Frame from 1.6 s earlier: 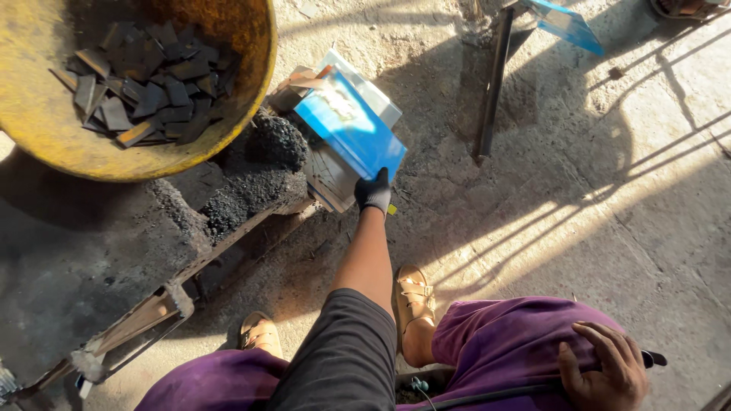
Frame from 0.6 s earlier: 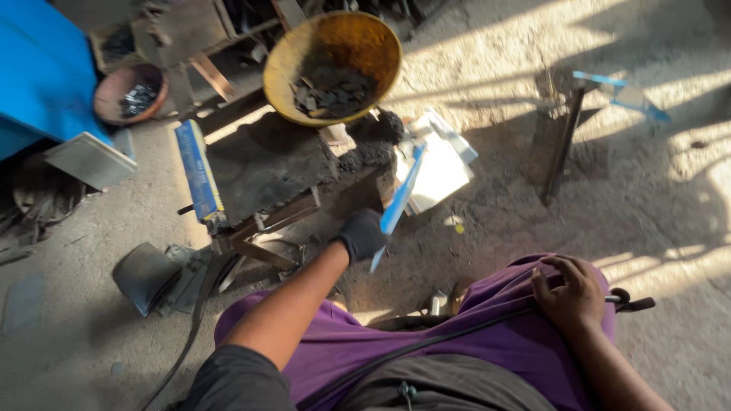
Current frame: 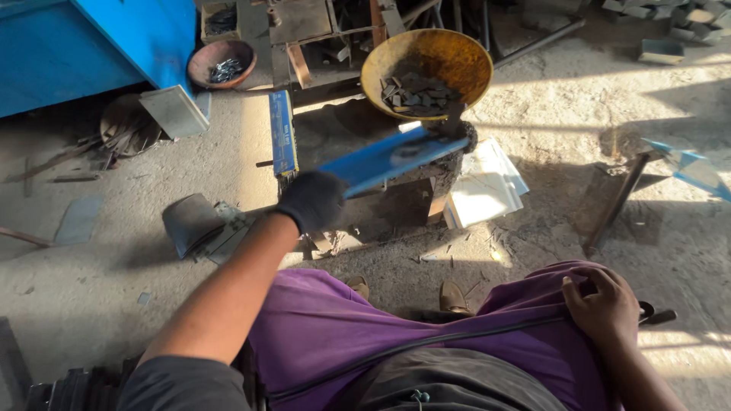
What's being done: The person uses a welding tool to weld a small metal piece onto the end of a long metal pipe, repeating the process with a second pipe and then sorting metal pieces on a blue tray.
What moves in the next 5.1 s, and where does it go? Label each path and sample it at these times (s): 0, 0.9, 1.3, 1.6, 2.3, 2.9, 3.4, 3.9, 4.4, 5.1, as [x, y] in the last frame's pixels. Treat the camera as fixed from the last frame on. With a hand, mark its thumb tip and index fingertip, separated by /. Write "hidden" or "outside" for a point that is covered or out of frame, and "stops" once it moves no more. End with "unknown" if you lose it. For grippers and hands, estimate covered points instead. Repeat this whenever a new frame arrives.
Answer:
blue metal plate with bracket: [388, 160] [393, 201] [355, 147] [342, 164] [341, 165] [346, 163] [347, 158] stops
left hand: [342, 196]/[347, 193] [321, 199]/[342, 187] [301, 175]/[316, 162] [302, 203]/[317, 188] [304, 210]/[314, 190] [303, 211]/[314, 188] [301, 210]/[308, 199] [301, 205]/[310, 195] [303, 206]/[309, 202] [304, 210]/[307, 207]
right hand: [569, 279]/[580, 268] [556, 248]/[563, 237] [554, 246]/[563, 235] [563, 244]/[576, 235] [560, 247]/[571, 237] [560, 244]/[571, 234] [565, 238]/[574, 230] stops

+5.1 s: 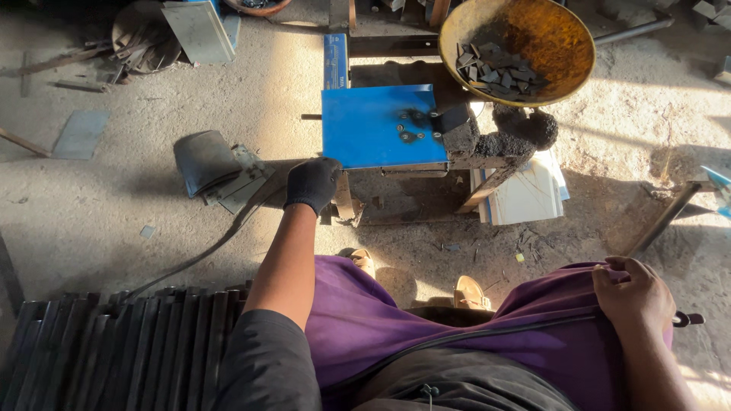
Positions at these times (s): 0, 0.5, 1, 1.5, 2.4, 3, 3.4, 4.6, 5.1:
blue metal plate with bracket: [383, 127] [377, 141] stops
long steel pipe: hidden hidden hidden outside [179, 265] [287, 119] [284, 103] [309, 97] [321, 95]
welding electrode holder with cable: [686, 320] hidden hidden hidden hidden hidden [672, 335] [535, 113] [528, 119]
left hand: [335, 172]/[338, 169] [229, 254]/[226, 257] outside outside [189, 277]/[179, 270] [321, 136]/[310, 120] [360, 134]/[327, 113] [388, 121]/[352, 103] [397, 128]/[358, 104]
right hand: [601, 269]/[611, 263] [559, 250]/[571, 239] [492, 239]/[501, 216] [494, 242]/[501, 218] [484, 277]/[484, 246] [647, 319]/[658, 315] [647, 324]/[647, 330] [507, 183]/[535, 141] [498, 188]/[527, 148]

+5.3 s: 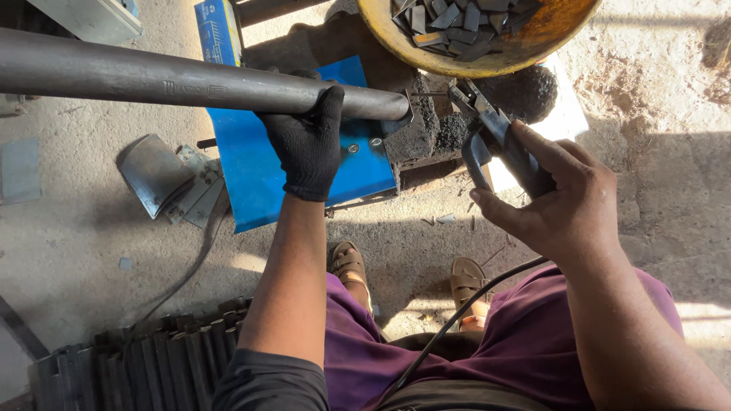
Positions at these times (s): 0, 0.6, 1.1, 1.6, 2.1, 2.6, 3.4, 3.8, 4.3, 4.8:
welding electrode holder with cable: [505, 138] [503, 136] [504, 136] [502, 139] [495, 140] stops
right hand: [478, 193]/[519, 121] [478, 191]/[518, 120] [482, 196]/[519, 122] [476, 194]/[516, 124] [473, 199]/[507, 128] stops

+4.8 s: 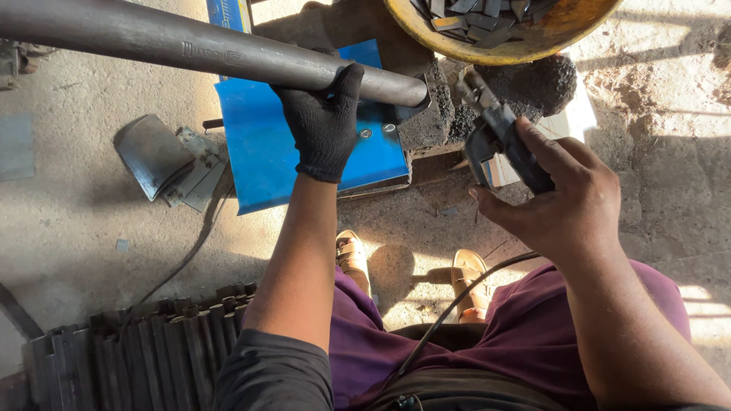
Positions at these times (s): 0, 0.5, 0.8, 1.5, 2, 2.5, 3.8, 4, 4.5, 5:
long steel pipe: [223, 51] [226, 48] [230, 41] [240, 41] [243, 42] [246, 39] [251, 40] stops
left hand: [358, 73]/[296, 48] [361, 71]/[305, 50] [364, 69]/[306, 47] [367, 67]/[310, 47] [373, 68]/[314, 47] [371, 67]/[306, 43] [375, 68]/[307, 44] [375, 69]/[304, 45] [375, 67]/[317, 45] [375, 68]/[315, 45]
right hand: [481, 194]/[522, 121] [489, 184]/[530, 115] [484, 186]/[523, 117] [484, 183]/[527, 115] [493, 172]/[535, 114] [487, 186]/[529, 118] stops

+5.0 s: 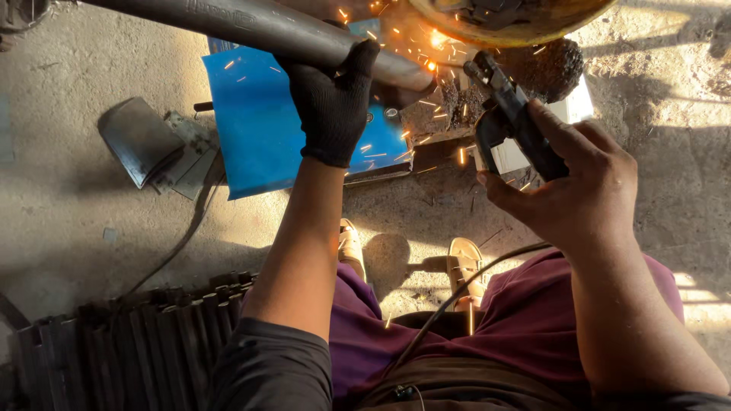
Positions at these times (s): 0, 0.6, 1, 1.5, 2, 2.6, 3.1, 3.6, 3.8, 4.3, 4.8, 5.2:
long steel pipe: [246, 21] [246, 24] [247, 24] [249, 24] [250, 26] [252, 30] [240, 33] [272, 44] [273, 45] [288, 48] [292, 47] [272, 62]
welding electrode holder with cable: [515, 113] [510, 115] [514, 114] [516, 117] [517, 115] [580, 86] [566, 91] [451, 185] [437, 181] [432, 168] [436, 163] [447, 159]
left hand: [373, 51]/[309, 27] [372, 50]/[300, 24] [375, 51]/[315, 24] [369, 49]/[299, 25] [372, 55]/[321, 23] [363, 52]/[285, 23] [354, 51]/[291, 19] [299, 47]/[234, 26] [297, 48]/[233, 24] [300, 46]/[247, 24] [297, 41]/[253, 26] [314, 54]/[253, 45]
right hand: [488, 175]/[534, 102] [486, 176]/[530, 103] [491, 176]/[534, 102] [489, 182]/[525, 103] [489, 179]/[512, 97] [561, 121]/[592, 55] [570, 128]/[593, 65] [475, 216]/[468, 186] [459, 209]/[450, 180] [455, 197]/[447, 170] [459, 190]/[451, 163] [469, 180]/[462, 154]

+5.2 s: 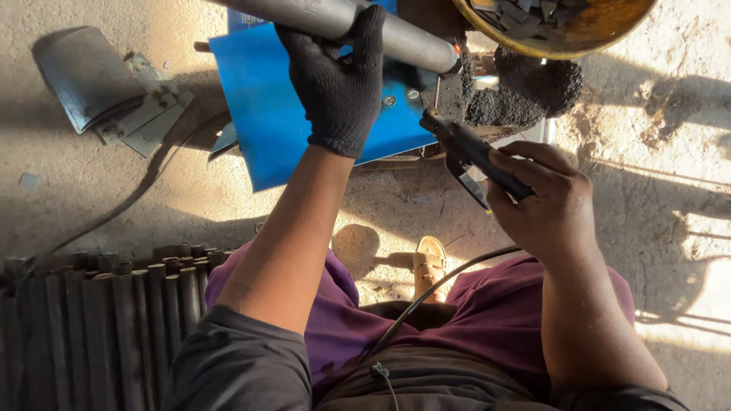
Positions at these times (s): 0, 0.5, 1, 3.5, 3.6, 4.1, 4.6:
blue metal plate with bracket: [322, 91] [321, 94] [302, 87] [293, 97] [293, 97] [301, 94] [223, 67]
long steel pipe: [331, 16] [351, 19] [316, 21] [351, 41] [351, 40] [321, 22] [349, 18]
welding electrode holder with cable: [477, 154] [475, 152] [461, 160] [525, 130] [613, 121] [586, 114] [527, 130]
left hand: [381, 20]/outside [376, 15]/[333, 1] [324, 13]/outside [332, 21]/[324, 19] [333, 19]/[325, 19] outside [409, 13]/outside
right hand: [493, 178]/[495, 152] [489, 180]/[494, 154] [480, 192]/[482, 163] [546, 181]/[560, 150] [609, 169]/[627, 127] [626, 147]/[594, 117] [525, 173]/[538, 115]

